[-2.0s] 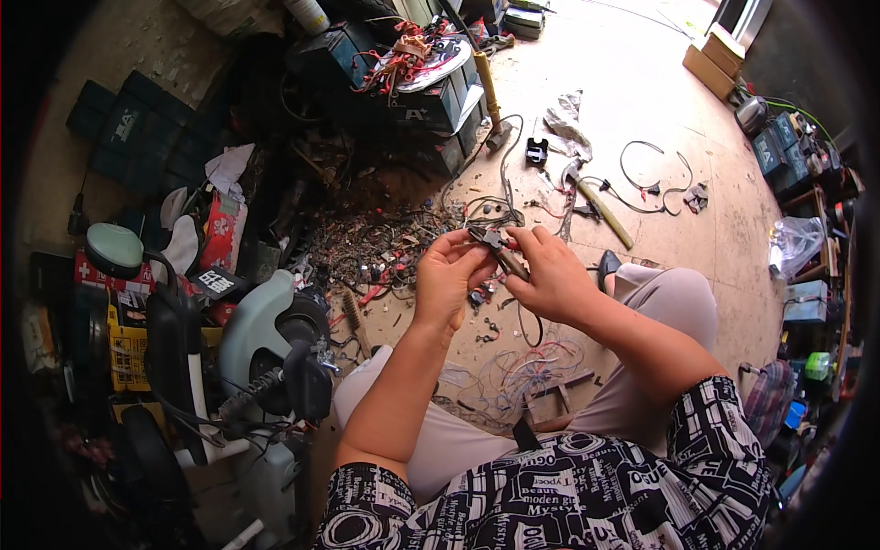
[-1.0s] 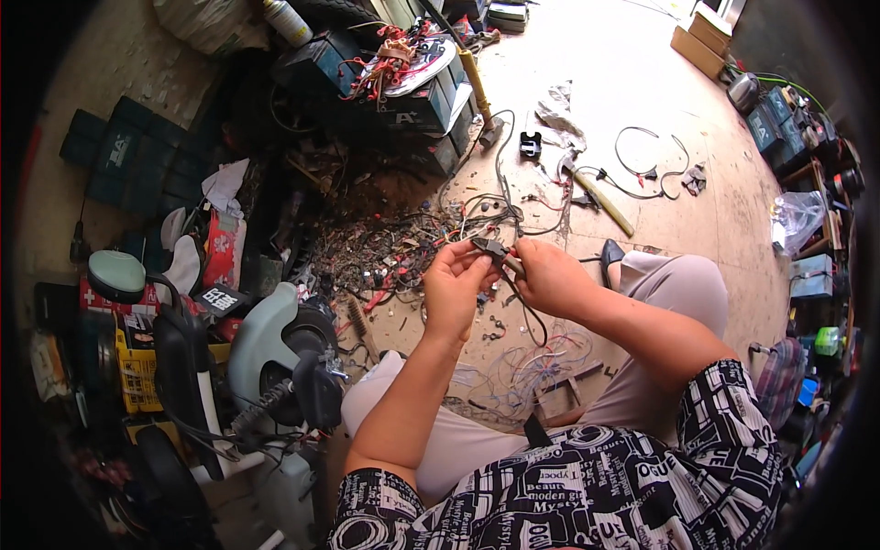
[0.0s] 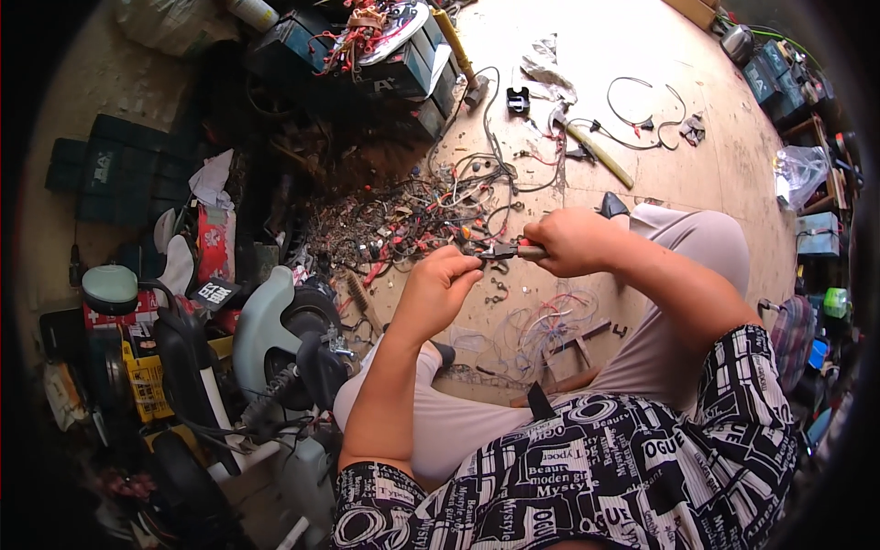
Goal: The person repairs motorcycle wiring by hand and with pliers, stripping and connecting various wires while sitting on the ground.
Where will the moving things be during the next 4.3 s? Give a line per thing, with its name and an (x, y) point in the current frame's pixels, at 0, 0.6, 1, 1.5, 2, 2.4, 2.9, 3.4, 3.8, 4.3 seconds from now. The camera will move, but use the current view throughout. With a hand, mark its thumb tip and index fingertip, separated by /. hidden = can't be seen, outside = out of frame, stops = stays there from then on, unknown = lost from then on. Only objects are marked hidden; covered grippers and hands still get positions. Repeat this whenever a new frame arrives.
brown-handled cutting pliers: (513, 250) (497, 228) (500, 230) (502, 228) (501, 229) (500, 231) (513, 252) (534, 273) (589, 193) (498, 214)
short black cable: (476, 257) (484, 290) (488, 294) (487, 293) (493, 292) (501, 293) (480, 253) (499, 292) (449, 317) (479, 287)
left hand: (476, 273)/(475, 264) (470, 236)/(470, 226) (475, 237)/(474, 228) (473, 235)/(473, 225) (473, 234)/(473, 224) (475, 236)/(474, 226) (481, 266)/(481, 260) (492, 301)/(497, 297) (461, 285)/(469, 277) (486, 245)/(491, 236)
right hand: (537, 255)/(545, 247) (510, 246)/(523, 226) (514, 244)/(527, 224) (511, 250)/(526, 228) (511, 249)/(526, 225) (508, 248)/(526, 231) (526, 263)/(543, 255) (558, 278)/(567, 263) (589, 214)/(598, 204) (507, 240)/(520, 231)

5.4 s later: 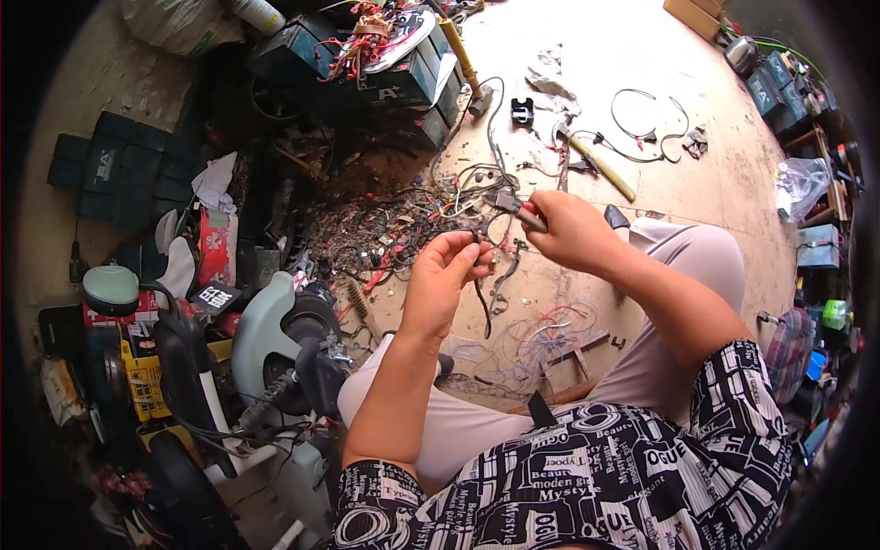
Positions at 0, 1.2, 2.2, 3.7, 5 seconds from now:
brown-handled cutting pliers: (517, 208) (506, 243) (503, 251) (502, 251) (510, 257)
short black cable: (483, 296) (480, 241) (476, 247) (470, 240) (474, 259)
left hand: (471, 242)/(476, 236) (457, 229)/(467, 231) (458, 236)/(468, 237) (457, 237)/(463, 234) (478, 271)/(475, 267)
right hand: (532, 224)/(543, 218) (527, 265)/(532, 240) (529, 270)/(535, 250) (521, 265)/(528, 252) (527, 263)/(540, 256)

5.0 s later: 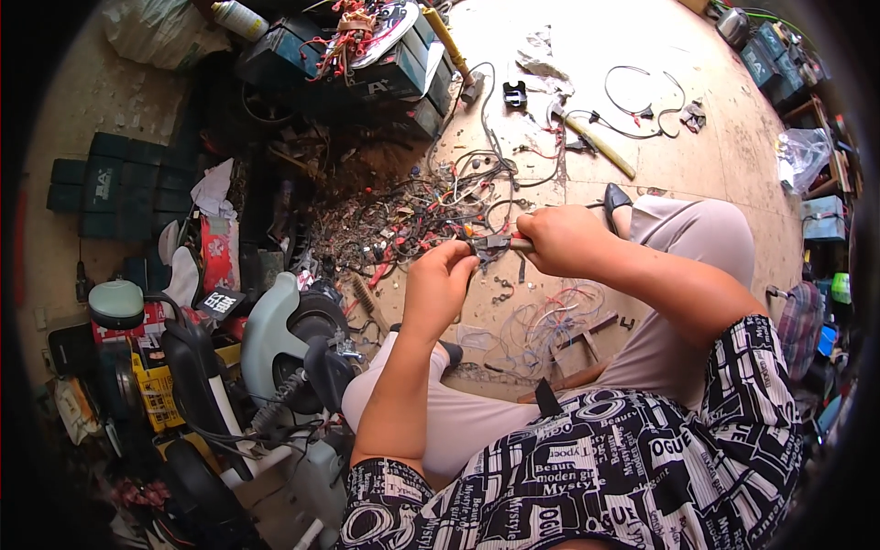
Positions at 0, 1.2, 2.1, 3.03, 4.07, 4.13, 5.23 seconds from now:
brown-handled cutting pliers: (507, 242) (503, 234) (518, 225) (509, 193) (505, 179) (506, 177) (491, 189)
short black cable: (470, 246) (517, 278) (458, 306) (455, 298) (472, 220) (468, 214) (482, 235)
left hand: (475, 259)/(472, 254) (483, 244)/(484, 236) (476, 246)/(486, 245) (476, 236)/(484, 236) (460, 220)/(460, 223) (461, 218)/(466, 226) (467, 217)/(478, 242)
right hand: (525, 247)/(538, 239) (516, 248)/(528, 229) (526, 227)/(545, 216) (493, 219)/(505, 229) (491, 206)/(487, 216) (489, 199)/(486, 212) (472, 211)/(478, 218)

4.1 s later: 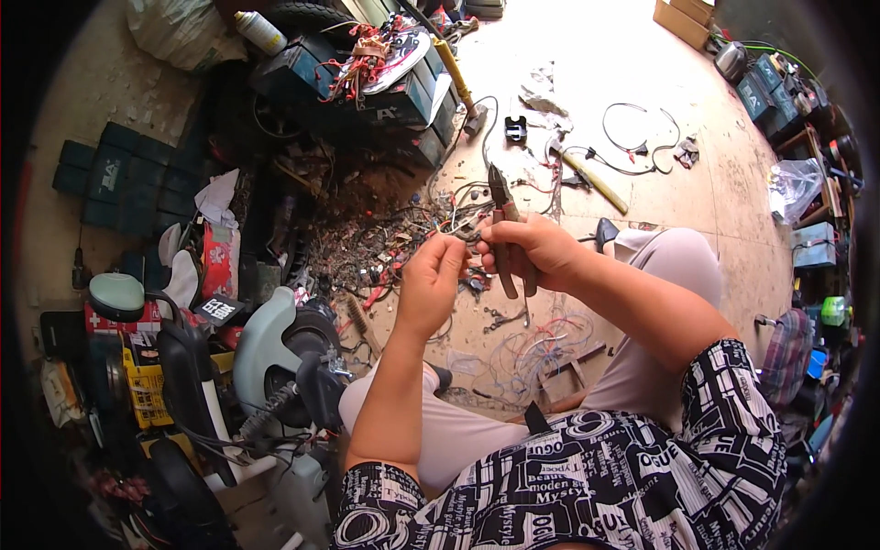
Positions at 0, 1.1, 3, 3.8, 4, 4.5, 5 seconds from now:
brown-handled cutting pliers: (503, 209) (489, 220) (504, 199) (500, 234) (495, 223) (475, 246) (472, 245)
short black cable: (466, 242) (479, 262) (482, 292) (445, 276) (458, 274) (461, 262) (441, 238)
left hand: (460, 246)/(464, 254) (465, 246)/(474, 270) (478, 240)/(485, 239) (452, 243)/(452, 226) (443, 240)/(446, 231) (416, 229)/(431, 232) (422, 232)/(433, 231)
right hand: (487, 230)/(483, 242) (471, 239)/(475, 246) (483, 209)/(499, 232) (497, 257)/(507, 259) (493, 254)/(499, 243) (486, 271)/(493, 254) (487, 266)/(491, 235)

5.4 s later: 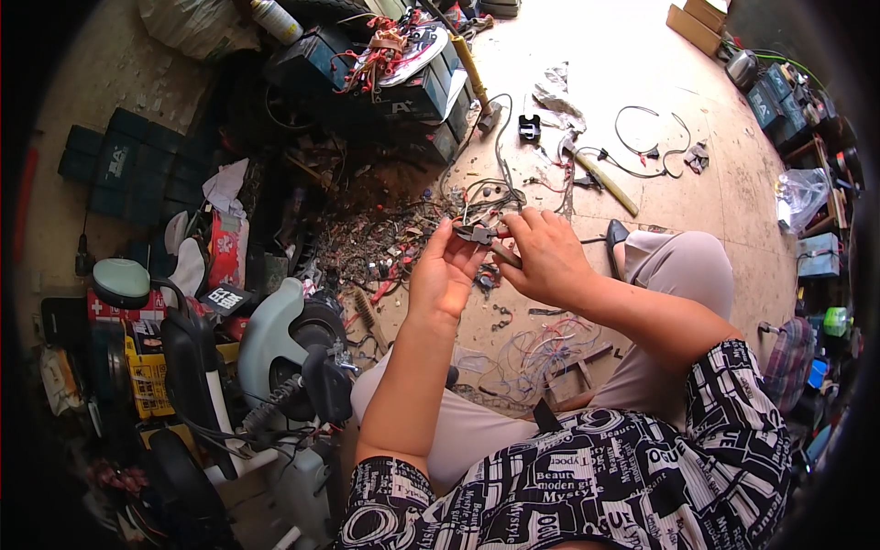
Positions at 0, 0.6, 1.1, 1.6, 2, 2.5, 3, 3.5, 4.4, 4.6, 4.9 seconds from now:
brown-handled cutting pliers: (491, 239) (493, 237) (495, 243) (499, 248) (504, 240) (504, 251) (514, 268) (516, 270) (513, 244) (507, 260) (505, 257)
short black cable: (462, 231) (467, 229) (470, 233) (471, 240) (510, 275) (499, 289) (484, 325) (485, 323) (496, 303) (494, 310) (500, 317)
left hand: (444, 221)/(455, 224) (448, 223)/(459, 224) (449, 226)/(462, 225) (454, 232)/(463, 234) (457, 235)/(468, 233) (456, 234)/(473, 241) (475, 248)/(485, 262) (479, 254)/(489, 265) (506, 266)/(501, 263) (508, 272)/(508, 270) (510, 271)/(513, 271)
right hand: (505, 257)/(513, 222) (507, 254)/(521, 232) (507, 260)/(523, 241) (514, 266)/(523, 247) (516, 252)/(522, 237) (517, 264)/(527, 256) (530, 279)/(535, 269) (527, 275)/(540, 265) (518, 259)/(522, 259) stops

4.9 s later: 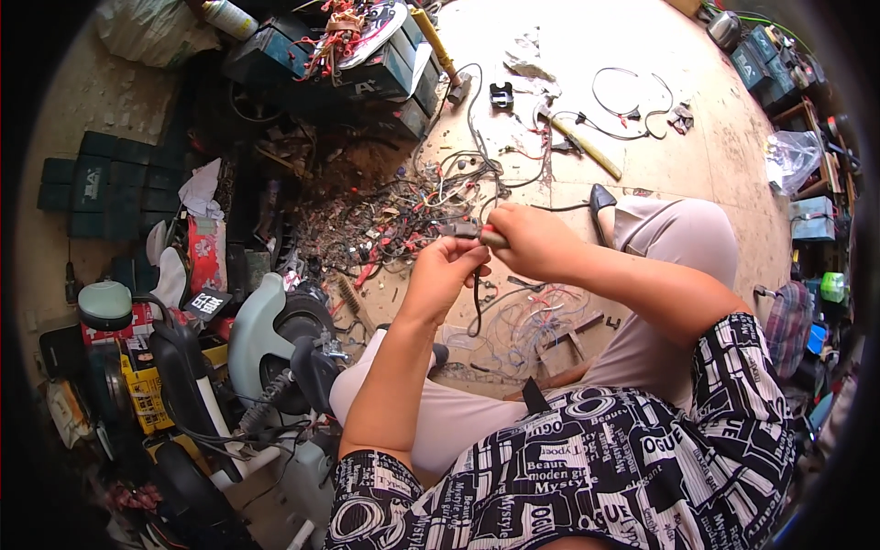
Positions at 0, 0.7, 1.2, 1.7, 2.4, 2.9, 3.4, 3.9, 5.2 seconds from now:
brown-handled cutting pliers: (477, 232) (498, 198) (494, 183) (476, 233) (478, 223) (478, 222) (484, 221) (487, 222) (483, 237)
short black cable: (477, 296) (469, 288) (472, 274) (437, 243) (476, 247) (444, 221) (483, 248) (482, 258) (485, 276)
left hand: (484, 247)/(488, 246) (473, 247)/(481, 249) (450, 229)/(461, 217) (416, 216)/(439, 212) (408, 207)/(419, 214) (420, 210)/(428, 214) (427, 215)/(435, 217) (435, 216)/(452, 214) (431, 228)/(450, 229)
right hand: (493, 238)/(501, 231) (483, 222)/(494, 233) (482, 204)/(497, 216) (486, 246)/(499, 225) (491, 240)/(501, 219) (489, 233)/(501, 214) (489, 232)/(504, 213) (492, 232)/(504, 218) (477, 255)/(495, 268)

